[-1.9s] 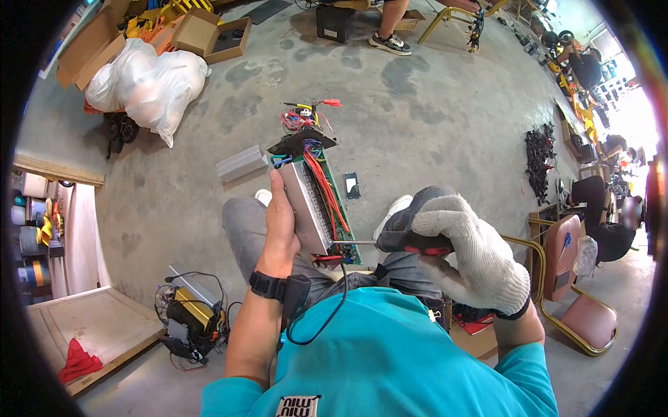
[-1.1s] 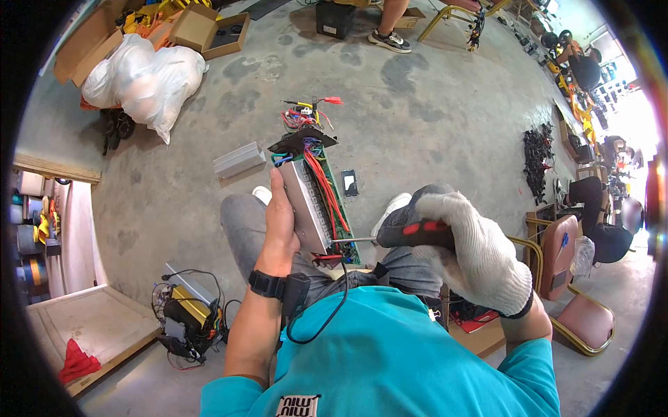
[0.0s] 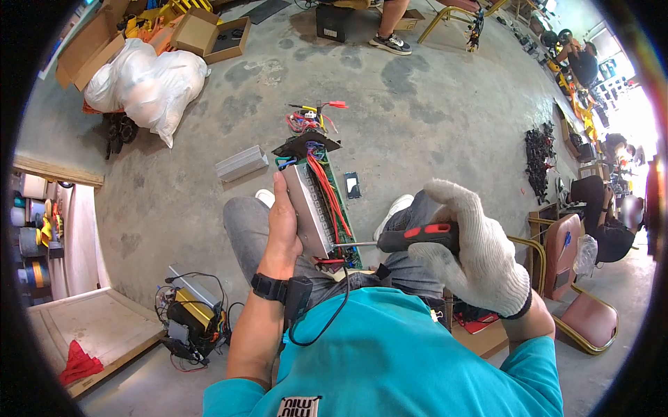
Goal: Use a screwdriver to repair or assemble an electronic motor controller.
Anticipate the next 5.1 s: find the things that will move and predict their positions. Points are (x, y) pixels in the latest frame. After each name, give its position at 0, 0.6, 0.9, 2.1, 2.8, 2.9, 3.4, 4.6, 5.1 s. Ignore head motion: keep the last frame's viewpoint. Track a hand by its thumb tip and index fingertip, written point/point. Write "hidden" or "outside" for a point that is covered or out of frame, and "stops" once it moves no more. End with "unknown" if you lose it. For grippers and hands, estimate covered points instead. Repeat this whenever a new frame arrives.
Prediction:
left hand: (274, 170)/(314, 175) (272, 170)/(313, 175) (273, 171)/(312, 175) (270, 171)/(310, 171) (270, 170)/(311, 173) (271, 171)/(311, 173) (271, 171)/(311, 172) (267, 171)/(306, 169) (267, 171)/(303, 167)
right hand: (419, 256)/(433, 191) (412, 269)/(412, 211) (416, 264)/(414, 206) (424, 267)/(417, 214) (422, 261)/(414, 211) (418, 272)/(406, 227) (425, 260)/(419, 216) (422, 282)/(413, 242) (419, 277)/(414, 238)

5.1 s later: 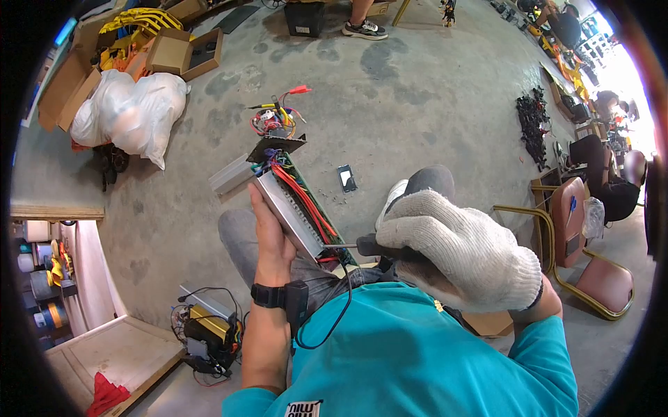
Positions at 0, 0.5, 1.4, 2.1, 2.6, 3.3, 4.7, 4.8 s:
motor controller circuit board with heatsink and wires: (295, 202) (294, 202) (295, 202) (295, 202) (294, 202) (293, 203) (289, 200) (282, 195)
screwdriver with black and red handle: (374, 246) (367, 243) (366, 244) (366, 237) (362, 240) (366, 237) (412, 159) (404, 139)
right hand: (399, 275)/(385, 234) (392, 272)/(373, 231) (389, 279)/(368, 230) (392, 252)/(378, 198) (382, 267)/(368, 206) (393, 251)/(382, 200) (440, 158)/(437, 137) (423, 137)/(423, 125)

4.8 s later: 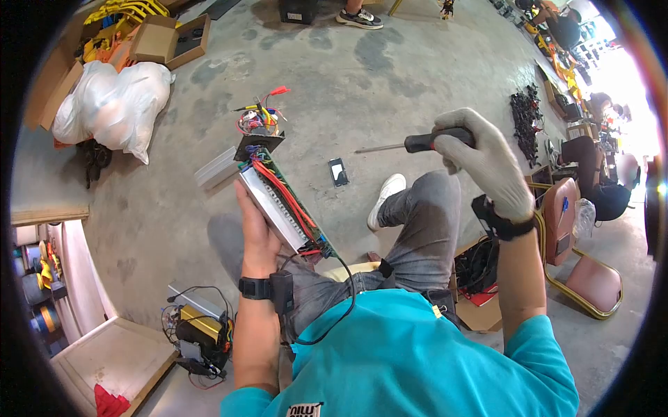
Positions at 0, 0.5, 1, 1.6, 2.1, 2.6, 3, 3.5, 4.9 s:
motor controller circuit board with heatsink and wires: (278, 198) (270, 163) (263, 152) (263, 146) (266, 145) (280, 148) (284, 159) (283, 159) (289, 155)
screwdriver with black and red handle: (416, 144) (373, 138) (345, 154) (342, 162) (340, 151) (346, 132) (345, 151) (345, 149) (366, 116)
left hand: (231, 179)/(264, 169) (227, 142)/(267, 142) (232, 136)/(274, 135) (247, 134)/(278, 131) (244, 132)/(279, 132) (242, 132)/(282, 130) (247, 132)/(292, 134) (248, 133)/(293, 137) (253, 130)/(287, 134)
right hand: (438, 144)/(436, 130) (378, 129)/(382, 133) (344, 154)/(348, 155) (341, 162)/(345, 160) (341, 149)/(347, 150) (358, 130)/(359, 130) (360, 154)/(362, 148) (361, 157)/(363, 148) (394, 125)/(398, 102)

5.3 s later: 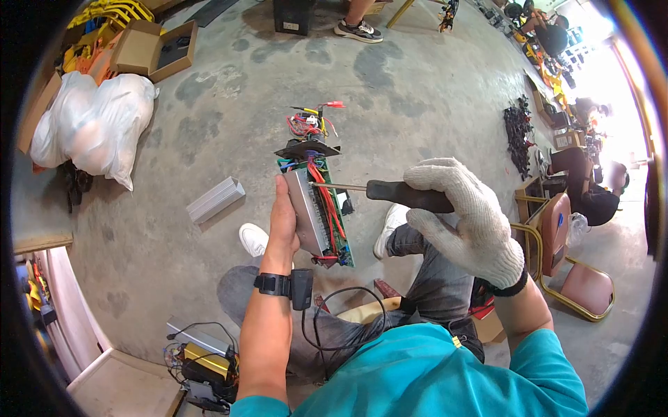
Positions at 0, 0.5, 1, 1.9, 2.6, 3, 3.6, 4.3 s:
screwdriver with black and red handle: (382, 191) (371, 188) (369, 189) (364, 186) (365, 189) (366, 189) (355, 202) (355, 202)
right hand: (415, 211)/(417, 176) (402, 211)/(398, 177) (402, 214)/(390, 179) (392, 205)/(383, 155) (390, 201)/(389, 151) (396, 201)/(394, 147) (383, 221)/(371, 188) (379, 218)/(385, 183)

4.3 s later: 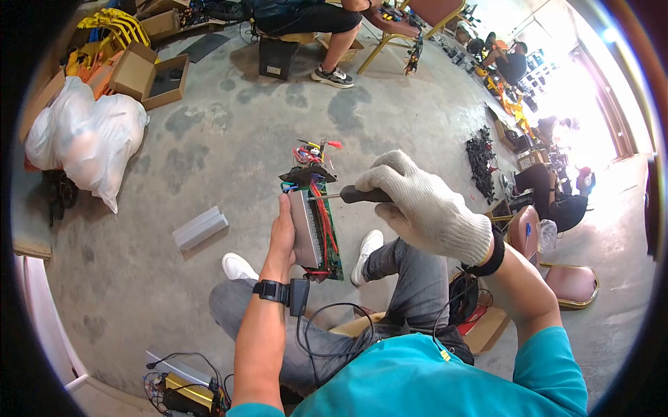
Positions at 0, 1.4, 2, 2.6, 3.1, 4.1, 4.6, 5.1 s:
screwdriver with black and red handle: (352, 194) (352, 193) (355, 192) (354, 195) (352, 196) (357, 197) (414, 185) (374, 201)
right hand: (370, 204)/(372, 180) (376, 205)/(371, 177) (378, 193)/(376, 171) (376, 201)/(371, 177) (377, 204)/(368, 183) (381, 199)/(374, 174) (443, 179)/(435, 179) (388, 199)/(382, 207)

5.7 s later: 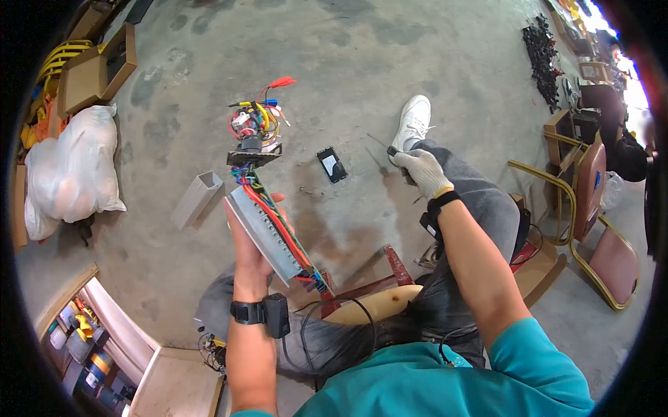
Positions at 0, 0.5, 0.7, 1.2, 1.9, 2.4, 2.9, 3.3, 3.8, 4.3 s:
screwdriver with black and red handle: (392, 151) (383, 146) (382, 146) (381, 148) (364, 244) (362, 250) (363, 254) stops
left hand: (225, 197)/(277, 193) (221, 203)/(276, 195) (227, 203)/(276, 194) (223, 199)/(277, 189) (214, 206)/(270, 184) stops
right hand: (393, 153)/(399, 164) (382, 146)/(391, 156) (380, 144)/(392, 154) (390, 152)/(394, 161) (386, 264)/(386, 234) (385, 271)/(382, 240) (385, 276)/(386, 246) stops

